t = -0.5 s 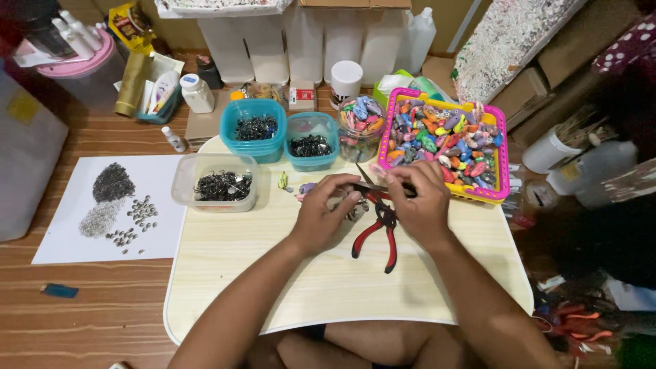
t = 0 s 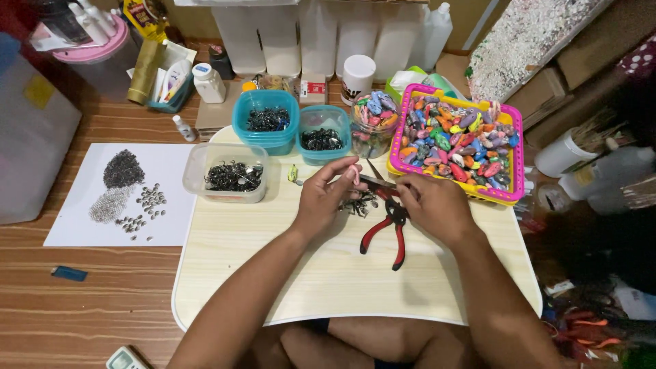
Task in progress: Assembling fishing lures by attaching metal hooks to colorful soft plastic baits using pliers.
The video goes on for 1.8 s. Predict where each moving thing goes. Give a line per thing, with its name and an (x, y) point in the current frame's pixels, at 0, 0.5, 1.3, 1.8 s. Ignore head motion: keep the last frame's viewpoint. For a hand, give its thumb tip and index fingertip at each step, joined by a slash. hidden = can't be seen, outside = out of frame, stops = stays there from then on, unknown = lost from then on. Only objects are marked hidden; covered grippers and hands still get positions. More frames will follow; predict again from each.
small pink bait: (355, 175) (346, 173) (350, 173) (324, 158)
left hand: (352, 172)/(356, 158) (349, 173)/(351, 160) (354, 180)/(352, 163) (324, 159)/(322, 146)
right hand: (402, 191)/(400, 186) (396, 215)/(413, 195) (397, 213)/(414, 208) (397, 202)/(413, 190)

